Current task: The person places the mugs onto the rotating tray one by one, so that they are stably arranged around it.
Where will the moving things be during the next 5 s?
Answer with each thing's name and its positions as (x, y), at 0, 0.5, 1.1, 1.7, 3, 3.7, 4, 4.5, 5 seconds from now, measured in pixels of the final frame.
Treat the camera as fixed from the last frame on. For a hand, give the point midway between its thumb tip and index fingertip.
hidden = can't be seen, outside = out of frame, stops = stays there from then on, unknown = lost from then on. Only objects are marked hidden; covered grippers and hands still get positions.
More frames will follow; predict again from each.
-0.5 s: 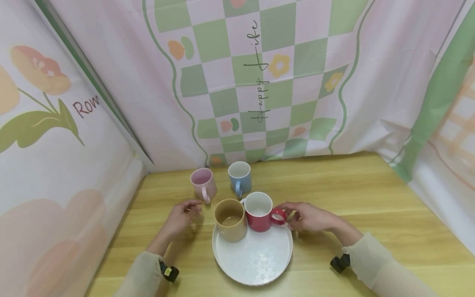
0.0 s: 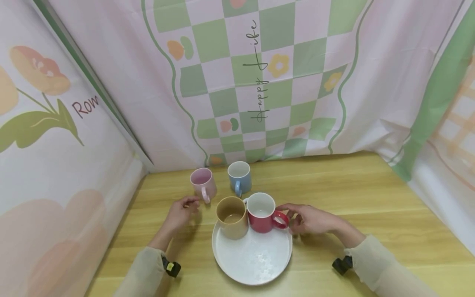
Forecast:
pink mug: (203, 183) (203, 183) (203, 183) (203, 183) (202, 184) (202, 184) (201, 184) (198, 185) (194, 188)
left hand: (209, 201) (209, 197) (212, 195) (214, 193) (212, 191) (212, 191) (210, 191) (207, 193) (202, 197)

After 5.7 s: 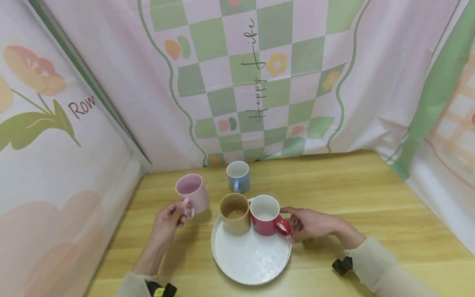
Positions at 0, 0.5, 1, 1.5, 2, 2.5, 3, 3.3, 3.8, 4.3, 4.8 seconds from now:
pink mug: (192, 194) (193, 197) (194, 200) (201, 204) (213, 211) (226, 216) (242, 225) (249, 229) (256, 235) (261, 239) (266, 242)
left hand: (198, 206) (198, 213) (198, 218) (202, 225) (212, 233) (224, 241) (240, 250) (245, 254) (253, 258) (259, 261) (262, 263)

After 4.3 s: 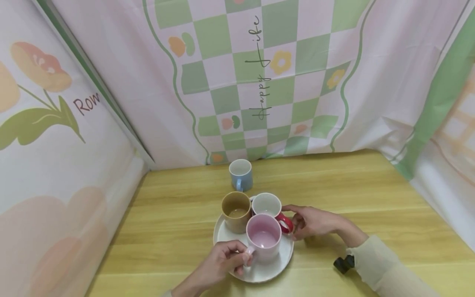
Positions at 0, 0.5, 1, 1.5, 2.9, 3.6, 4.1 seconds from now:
pink mug: (263, 238) (268, 241) (271, 242) stops
left hand: (261, 259) (264, 261) (267, 263) (268, 263) (267, 256) (249, 241) (237, 233)

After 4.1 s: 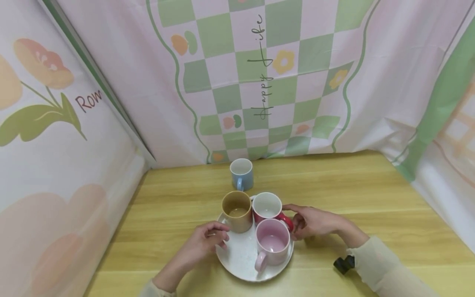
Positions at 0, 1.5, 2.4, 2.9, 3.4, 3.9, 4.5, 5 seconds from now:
left hand: (238, 233) (223, 202) (229, 192) (235, 188) (241, 187) (244, 186) (245, 186) (240, 186)

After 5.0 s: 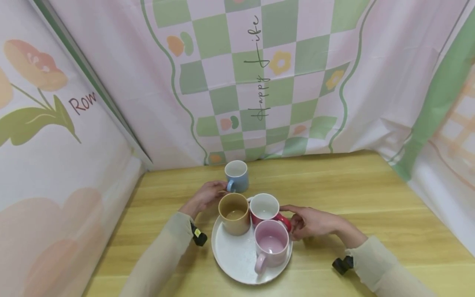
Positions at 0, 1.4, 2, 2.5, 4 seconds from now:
light blue mug: (237, 176) (235, 177) (233, 177) (228, 178) (211, 183)
left hand: (237, 187) (237, 183) (235, 183) (229, 183) (208, 191)

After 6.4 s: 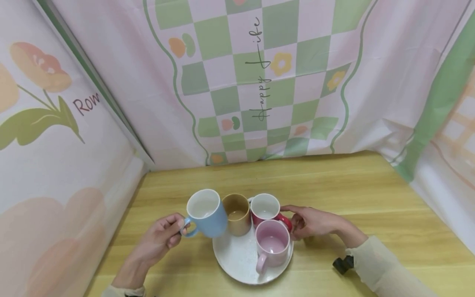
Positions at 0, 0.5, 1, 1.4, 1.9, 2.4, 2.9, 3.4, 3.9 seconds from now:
light blue mug: (207, 213) (217, 220) (228, 229) (234, 236) (236, 240) (239, 242) stops
left hand: (195, 226) (204, 232) (213, 240) (220, 246) (222, 249) (224, 250) (227, 249) (231, 249) (230, 246)

